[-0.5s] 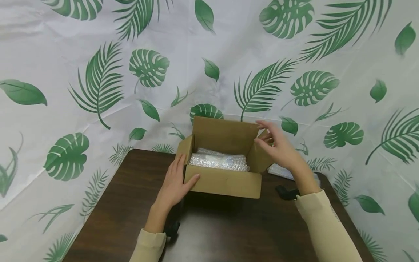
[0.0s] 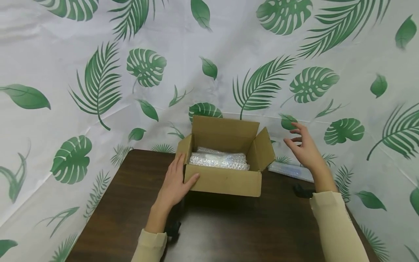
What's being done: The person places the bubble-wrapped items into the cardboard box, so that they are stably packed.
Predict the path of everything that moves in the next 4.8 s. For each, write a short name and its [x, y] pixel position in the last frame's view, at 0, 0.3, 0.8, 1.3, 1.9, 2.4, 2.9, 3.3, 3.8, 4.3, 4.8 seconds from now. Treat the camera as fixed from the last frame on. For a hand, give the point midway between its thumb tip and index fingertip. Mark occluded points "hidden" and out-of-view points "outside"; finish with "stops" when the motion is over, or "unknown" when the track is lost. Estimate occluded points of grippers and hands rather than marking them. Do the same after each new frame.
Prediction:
bubble-wrapped blue item: [293, 172] [293, 172] [294, 173] [294, 174] [295, 177] [298, 173] [304, 154] [299, 135] [268, 129] [225, 136] [217, 147]
right hand: [290, 130] [286, 155] [290, 172] [292, 171] [294, 176] [296, 170] [305, 152] [299, 131] [270, 126] [227, 136] [218, 145]

